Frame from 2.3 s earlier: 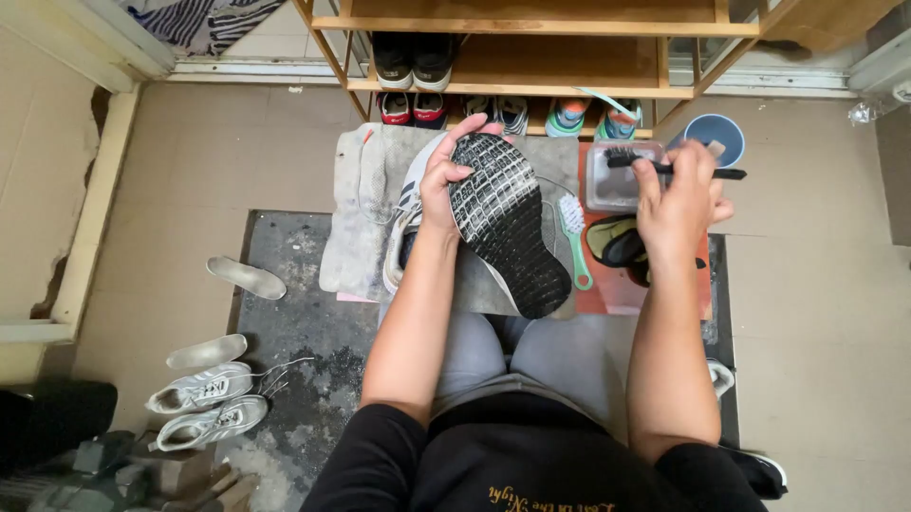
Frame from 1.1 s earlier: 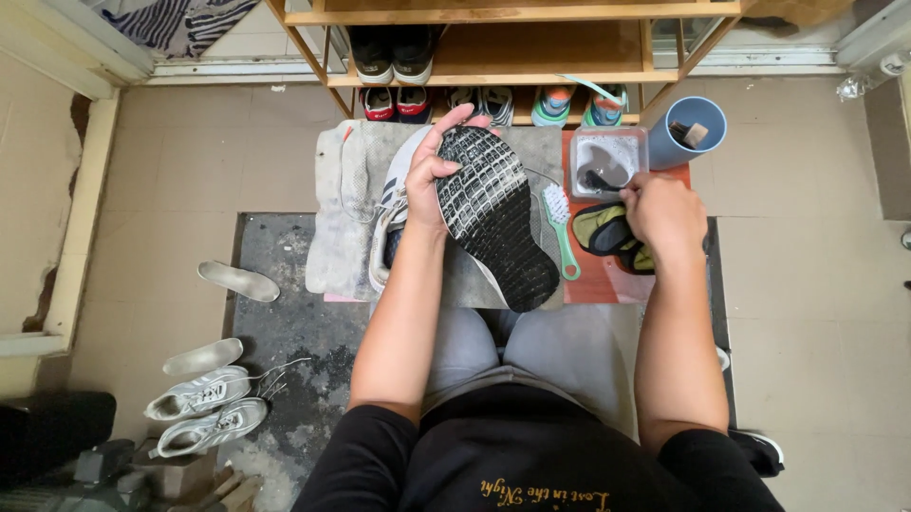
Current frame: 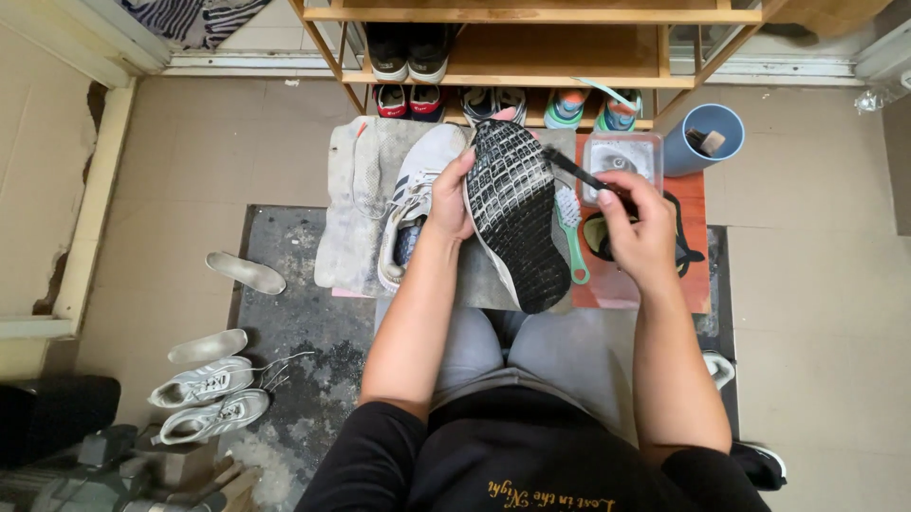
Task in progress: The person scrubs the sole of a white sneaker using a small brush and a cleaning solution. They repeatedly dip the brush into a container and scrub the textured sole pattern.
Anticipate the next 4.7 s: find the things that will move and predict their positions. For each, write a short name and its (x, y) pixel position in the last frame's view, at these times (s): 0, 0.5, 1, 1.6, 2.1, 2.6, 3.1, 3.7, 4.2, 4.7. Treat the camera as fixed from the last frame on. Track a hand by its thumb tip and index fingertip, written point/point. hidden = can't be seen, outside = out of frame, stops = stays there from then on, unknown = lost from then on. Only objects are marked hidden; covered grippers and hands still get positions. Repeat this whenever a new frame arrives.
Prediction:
white sneaker with black patterned sole: (515, 213) (522, 217) (523, 217) (530, 217) (534, 220) (535, 222) (536, 221) (530, 219) stops
small black brush: (598, 183) (597, 137) (583, 135) (593, 130) (589, 131) (588, 130) (602, 128) (592, 148) (601, 138) (563, 165)
left hand: (473, 156)/(494, 136) (491, 145)/(525, 118) (474, 132)/(517, 126) (484, 132)/(532, 124) (490, 130)/(547, 124) (495, 133)/(546, 121) (529, 168)/(539, 113) (499, 137)/(533, 110) (494, 139)/(526, 113) (500, 138)/(534, 113)
right hand: (606, 191)/(599, 177) (559, 138)/(586, 139) (534, 143)/(560, 137) (543, 136)/(568, 132) (521, 142)/(566, 139) (521, 125)/(561, 135) (559, 108)/(592, 131) (527, 149)/(569, 160) (549, 131)/(586, 152) (496, 182)/(548, 182)

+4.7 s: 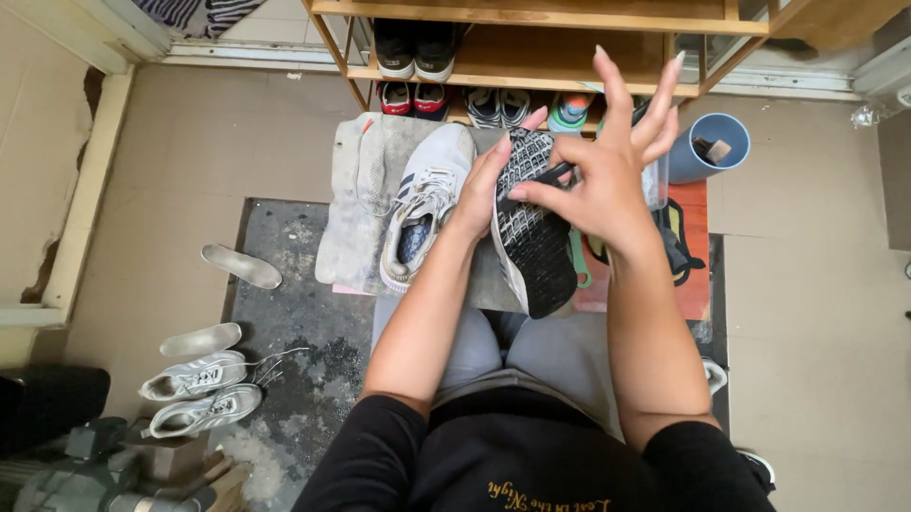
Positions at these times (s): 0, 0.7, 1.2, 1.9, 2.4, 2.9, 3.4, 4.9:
small black brush: (572, 166) (572, 158) (612, 133) (594, 158) (574, 172) (619, 144) (607, 165) (598, 192)
left hand: (509, 137)/(543, 113) (509, 145)/(540, 120) (505, 145)/(537, 122) (502, 140)/(536, 119) (501, 137)/(536, 114) (497, 140)/(532, 118) (492, 137)/(528, 116) (501, 232)/(517, 195)
right hand: (504, 181)/(556, 182) (505, 175)/(552, 174) (544, 139)/(593, 145) (527, 169)/(574, 174) (511, 188)/(552, 180) (558, 144)/(601, 156) (549, 159)/(590, 174) (554, 183)/(588, 200)

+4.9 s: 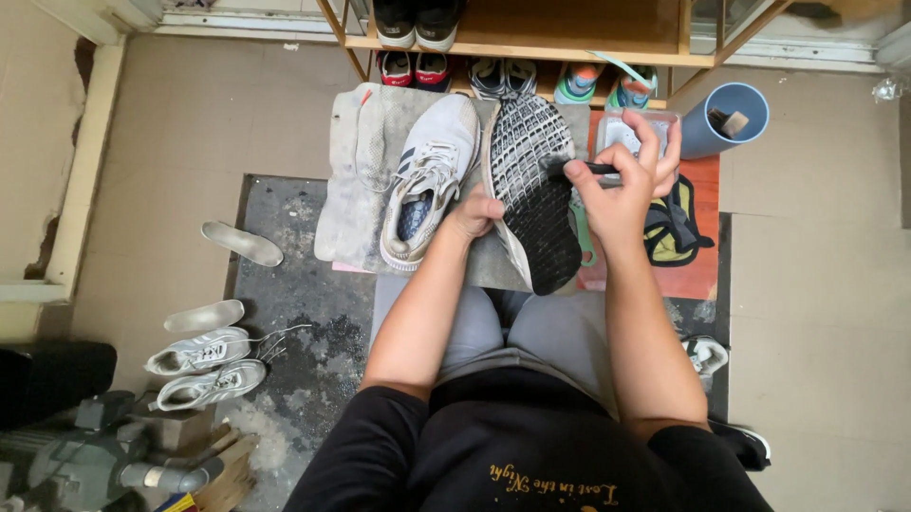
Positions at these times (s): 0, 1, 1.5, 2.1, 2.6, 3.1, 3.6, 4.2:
small black brush: (609, 169) (626, 164) (582, 187) (583, 187) (626, 161) (594, 177) (591, 183) (571, 194)
left hand: (506, 211)/(523, 172) (501, 188)/(525, 162) (516, 180)/(539, 150) (507, 184)/(532, 146) (493, 184)/(522, 173) (501, 178)/(525, 150) (500, 175)/(489, 122) (473, 119)/(464, 102)
right hand: (564, 159)/(599, 178) (567, 152)/(608, 173) (522, 193)/(563, 191) (522, 193)/(561, 190) (574, 145)/(609, 175) (558, 154)/(601, 173) (534, 175)/(575, 189) (518, 188)/(562, 203)

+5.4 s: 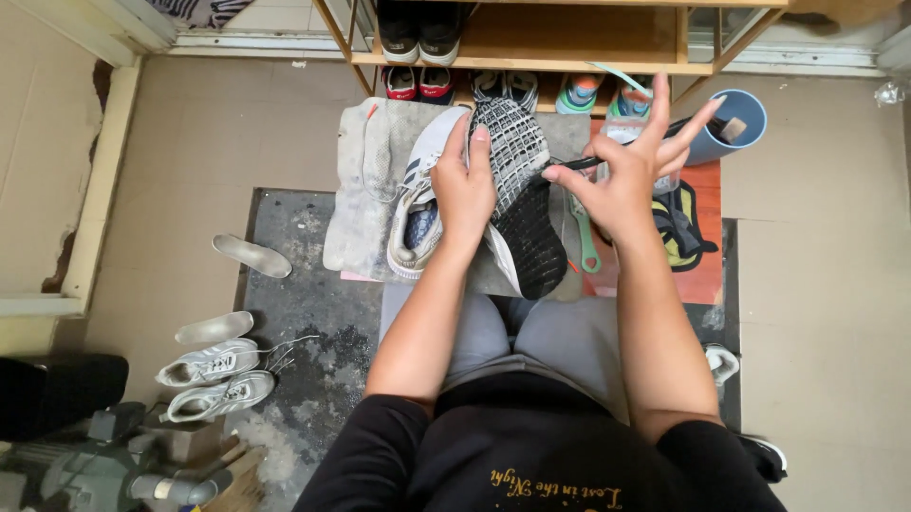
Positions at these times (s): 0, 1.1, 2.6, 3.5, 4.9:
small black brush: (599, 159) (568, 197) (576, 178) (593, 180) (612, 181)
right hand: (541, 162)/(585, 176) (512, 209)/(552, 210) (523, 197)/(556, 192) (541, 181)/(579, 184) (570, 171)/(604, 190)

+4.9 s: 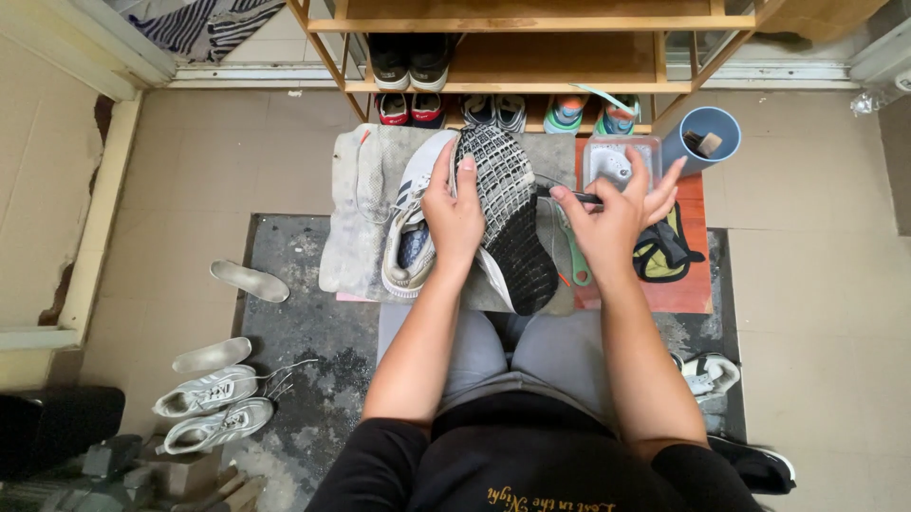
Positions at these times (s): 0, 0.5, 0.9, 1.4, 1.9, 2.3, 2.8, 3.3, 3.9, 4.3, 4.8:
small black brush: (598, 199) (590, 202) (577, 227) (591, 206) (603, 191) (587, 201) (604, 195) (583, 206) (613, 184) (596, 195) (593, 199)
left hand: (468, 162)/(455, 142) (463, 162)/(452, 142) (462, 162)/(449, 140) (477, 163)/(461, 138) (489, 171)/(474, 146) (487, 174)/(471, 149) (487, 175)/(471, 149) (492, 174)/(477, 150) (488, 175)/(473, 150) stops
right hand: (557, 190)/(590, 208) (581, 200)/(592, 191) (562, 226)/(563, 209) (569, 210)/(565, 207) (559, 200)/(563, 201) (530, 217)/(538, 218) (555, 205)/(584, 197) (518, 220)/(575, 203) (551, 192)/(604, 184) (531, 211)/(585, 195) (531, 212)/(581, 201)

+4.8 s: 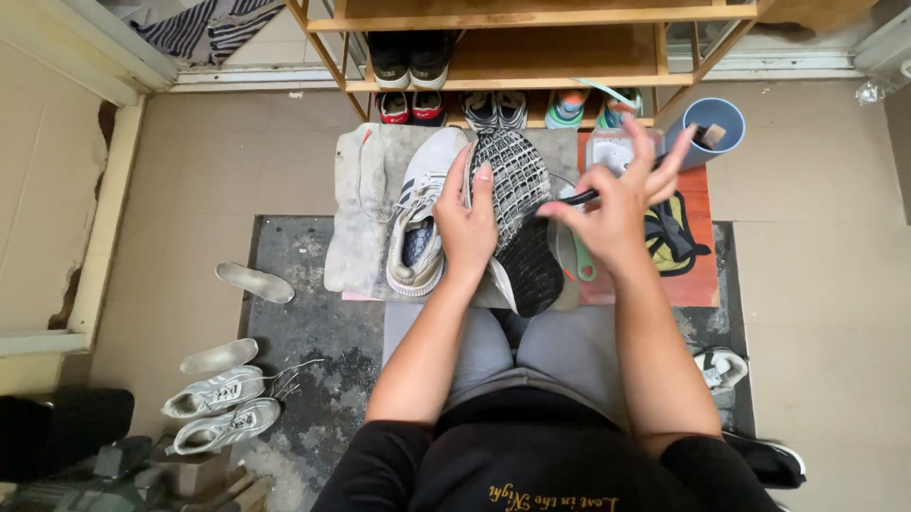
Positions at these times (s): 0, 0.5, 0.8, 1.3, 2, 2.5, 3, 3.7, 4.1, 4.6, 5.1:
white sneaker with black patterned sole: (515, 219) (513, 218) (514, 219) (513, 220) (516, 220) (514, 214) (515, 210) (513, 207) stops
small black brush: (596, 192) (603, 190) (608, 190) (606, 201) (610, 198) (631, 205) (651, 183) (636, 187) (647, 178) (582, 202) (582, 191)
left hand: (484, 170)/(468, 147) (482, 170)/(465, 146) (484, 174)/(467, 150) (485, 172)/(470, 153) (496, 176)/(472, 156) (495, 176)/(474, 155) (501, 188)/(491, 175) (500, 186)/(491, 175) (500, 186)/(493, 174) (478, 163)/(477, 150) (481, 166)/(481, 154)
right hand: (534, 207)/(584, 195) (548, 195)/(590, 191) (551, 195)/(594, 193) (552, 200)/(595, 198) (553, 196)/(599, 196) (612, 184)/(621, 209) (655, 199)/(653, 178) (640, 195)/(634, 191) (655, 187)/(658, 175) (573, 199)/(571, 195) (555, 193)/(573, 193)

